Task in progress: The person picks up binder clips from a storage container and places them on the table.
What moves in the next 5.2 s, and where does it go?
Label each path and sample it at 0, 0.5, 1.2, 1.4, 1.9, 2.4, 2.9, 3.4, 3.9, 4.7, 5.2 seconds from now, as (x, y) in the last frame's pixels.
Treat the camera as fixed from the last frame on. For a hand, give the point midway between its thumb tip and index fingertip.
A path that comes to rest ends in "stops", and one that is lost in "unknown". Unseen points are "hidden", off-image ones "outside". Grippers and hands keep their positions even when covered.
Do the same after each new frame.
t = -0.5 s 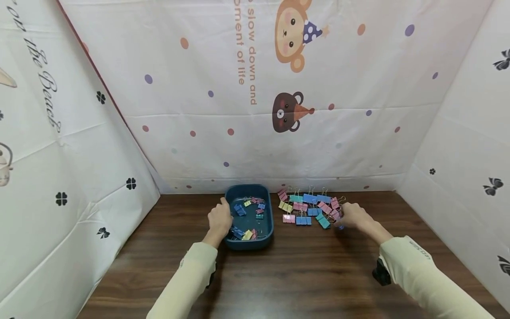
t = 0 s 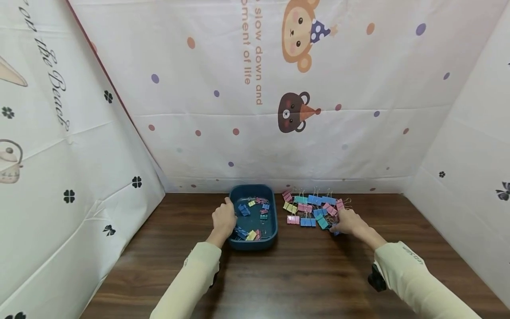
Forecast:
blue binder clip: (244, 210) (244, 210) (244, 210) (244, 210) (243, 211) (259, 210) (276, 210) (297, 210) (290, 229) (297, 229) (297, 229)
right hand: (339, 231) (341, 223) (261, 202) (244, 204) (243, 210) (247, 212) (262, 200) (296, 215) (291, 231) (300, 226) (280, 206)

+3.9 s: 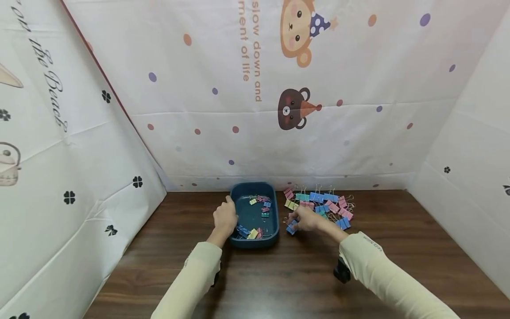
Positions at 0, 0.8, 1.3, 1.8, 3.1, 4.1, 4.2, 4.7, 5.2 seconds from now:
large pink binder clip: (259, 233) (259, 233) (259, 233) (259, 233) (263, 231) (315, 228) (315, 231) (312, 235) (309, 232)
right hand: (293, 229) (302, 225) (281, 205) (259, 235) (264, 225) (312, 226) (314, 231) (310, 235) (305, 220)

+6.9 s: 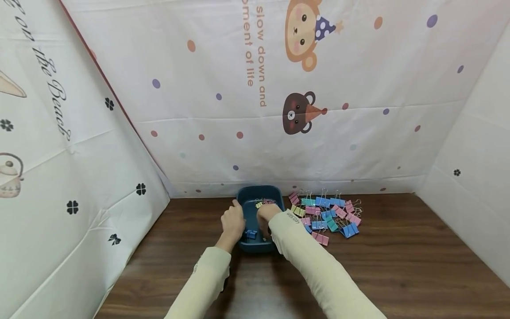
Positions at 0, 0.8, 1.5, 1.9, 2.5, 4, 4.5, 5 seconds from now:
large yellow binder clip: (265, 237) (285, 225) (340, 244) (341, 244) (339, 240) stops
large blue binder clip: (251, 234) (251, 234) (251, 234) (251, 234) (251, 234) (262, 226) (262, 232) (268, 236)
right hand: (271, 239) (282, 226) (336, 247) (338, 246) (326, 230) (266, 221) (264, 229) (269, 232)

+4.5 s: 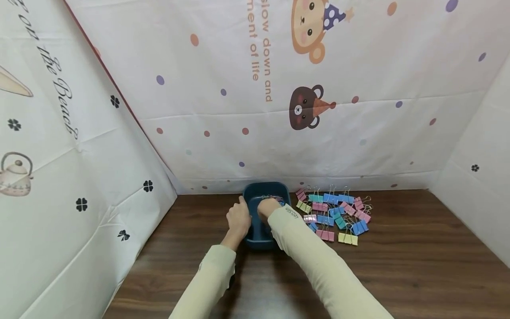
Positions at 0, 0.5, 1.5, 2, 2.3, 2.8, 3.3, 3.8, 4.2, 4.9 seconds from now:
large blue binder clip: (269, 229) (274, 234) (345, 232) (373, 239) (368, 237) stops
right hand: (270, 227) (275, 230) (351, 240) (378, 244) (372, 241) (367, 233) (332, 200) (278, 193) (264, 202) (261, 207)

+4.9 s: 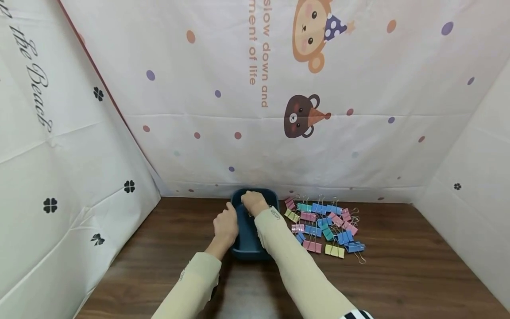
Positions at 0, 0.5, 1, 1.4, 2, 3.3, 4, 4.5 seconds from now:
small yellow binder clip: hidden hidden hidden (290, 220) (303, 252) stops
right hand: (250, 213) (256, 222) unknown

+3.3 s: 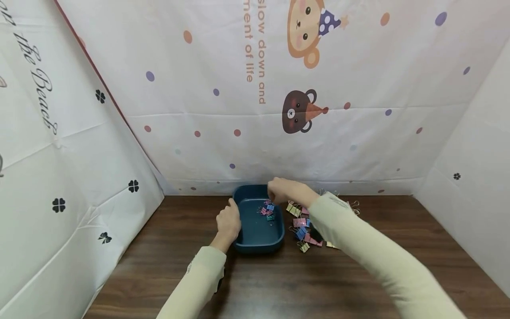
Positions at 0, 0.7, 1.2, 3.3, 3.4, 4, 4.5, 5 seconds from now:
small pink binder clip: (264, 211) hidden hidden hidden hidden hidden (363, 222) (363, 222)
right hand: (276, 208) (255, 207) (257, 215) unknown

